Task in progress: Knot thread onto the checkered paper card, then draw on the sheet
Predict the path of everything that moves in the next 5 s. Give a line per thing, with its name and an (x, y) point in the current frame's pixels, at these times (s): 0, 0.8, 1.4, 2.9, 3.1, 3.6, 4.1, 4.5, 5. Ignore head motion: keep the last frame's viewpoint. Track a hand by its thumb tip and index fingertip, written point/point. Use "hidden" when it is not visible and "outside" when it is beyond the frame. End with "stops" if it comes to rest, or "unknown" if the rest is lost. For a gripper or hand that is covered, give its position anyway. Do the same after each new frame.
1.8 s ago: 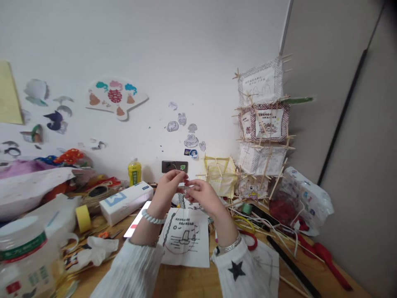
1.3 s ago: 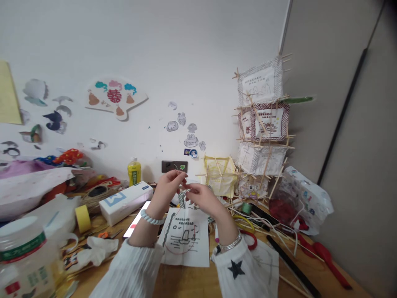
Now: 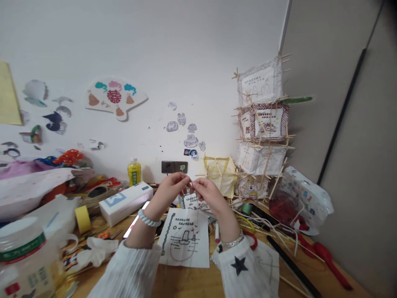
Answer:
thin dark green thread: (190, 184) (186, 184) (191, 181) (191, 187) (193, 195) (194, 193) (198, 182) (204, 186) (202, 191)
left hand: (192, 178)/(192, 184) (185, 170)/(186, 173) (163, 164)/(166, 167) (185, 170)/(185, 176) (186, 171)/(185, 177) (187, 173)/(186, 177) (187, 171)/(187, 177) (202, 182)/(203, 188) (204, 186)/(207, 194)
right hand: (191, 182)/(192, 187) (189, 187)/(191, 184) (223, 196)/(221, 202) (196, 185)/(196, 187) (200, 185)/(201, 188) (195, 189)/(200, 187) (215, 173)/(208, 179) (222, 168)/(214, 173) (214, 172)/(204, 173)

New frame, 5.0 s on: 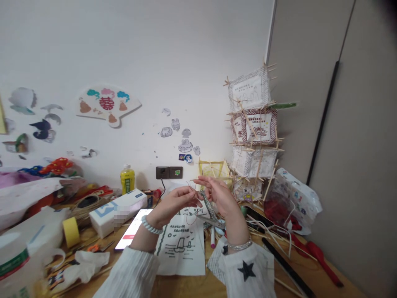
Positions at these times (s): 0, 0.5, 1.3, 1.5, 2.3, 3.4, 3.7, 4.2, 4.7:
thin dark green thread: (196, 197) (185, 190) (185, 189) (181, 193) (185, 202) (186, 195) (188, 185) (196, 192) (199, 194)
left hand: (197, 192)/(200, 200) (182, 176)/(187, 176) (183, 179)/(185, 180) (179, 177)/(182, 182) (185, 186)/(181, 200) (183, 194)/(179, 200) (179, 187)/(177, 195) (199, 198)/(199, 199) (204, 206)/(201, 198)
right hand: (207, 177)/(198, 178) (189, 196)/(188, 189) (185, 218)/(179, 198) (179, 211)/(175, 202) (188, 215)/(190, 221) (197, 186)/(191, 195) (209, 180)/(205, 188) (205, 180)/(199, 188) (206, 178)/(199, 185)

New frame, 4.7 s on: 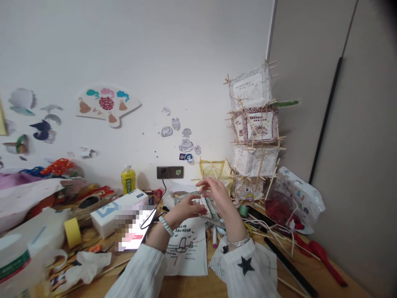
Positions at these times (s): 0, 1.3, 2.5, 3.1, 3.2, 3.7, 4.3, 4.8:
thin dark green thread: (200, 194) (196, 188) stops
left hand: (205, 205)/(202, 198) (199, 188)/(189, 190) (190, 181)/(190, 185) (189, 183)/(197, 180) (189, 183)/(197, 181) (191, 182)/(195, 187) (188, 183)/(190, 188) (188, 183)/(189, 188)
right hand: (207, 177)/(200, 185) (201, 184)/(199, 175) (205, 180)/(200, 177) (202, 183)/(198, 180) (200, 184)/(197, 180) (200, 187)/(199, 179) stops

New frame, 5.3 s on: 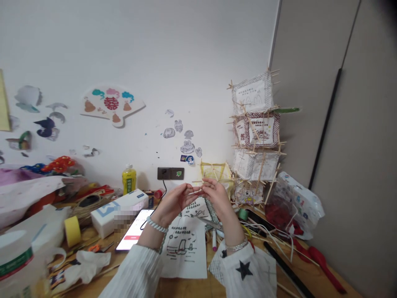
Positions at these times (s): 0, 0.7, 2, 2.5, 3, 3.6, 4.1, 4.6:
left hand: (188, 185)/(192, 187) (194, 191)/(189, 173) (184, 181)/(191, 184) (180, 179)/(190, 182) (177, 178)/(189, 181) (173, 179)/(188, 181) stops
right hand: (202, 187)/(204, 180) (205, 186)/(206, 180) (195, 190)/(194, 186) (196, 189)/(193, 186) (198, 189)/(196, 186) (207, 193)/(203, 189) (209, 196)/(208, 195) (211, 191)/(208, 188)

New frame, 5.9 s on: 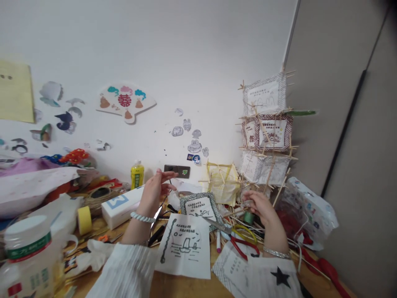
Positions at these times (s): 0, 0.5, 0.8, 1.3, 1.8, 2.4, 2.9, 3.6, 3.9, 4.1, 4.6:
thin dark green thread: (205, 185) (213, 196) (211, 193) (206, 187) (203, 194) (216, 186) (214, 194) (206, 192) (206, 190) (204, 193) (207, 189)
left hand: (165, 170)/(175, 174) (150, 182)/(156, 178) (146, 179)/(146, 177) (153, 178)/(153, 186) (178, 184)/(177, 191) (198, 188)/(201, 187) (219, 200)/(221, 216) (201, 182)/(204, 193) (197, 180)/(203, 186) (194, 179)/(201, 182) (202, 181)/(208, 192)

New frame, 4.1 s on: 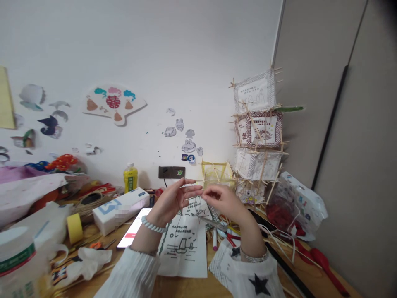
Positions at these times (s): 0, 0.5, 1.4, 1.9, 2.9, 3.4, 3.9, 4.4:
thin dark green thread: (197, 193) (200, 189) (194, 187) (198, 178) (198, 197) (184, 201) (176, 203) (173, 204)
left hand: (187, 179)/(194, 181) (194, 181)/(201, 192) (179, 174)/(189, 181) (166, 170)/(170, 178) (185, 205)/(179, 217) (187, 181)/(187, 197) (180, 176)/(183, 190) (170, 174)/(178, 185)
right hand: (204, 198)/(202, 202) (202, 190)/(198, 192) (201, 192)/(201, 197) (230, 176)/(232, 185) (224, 190)/(222, 194) (184, 215)/(184, 214) (175, 223)/(177, 221) (176, 224)/(176, 231)

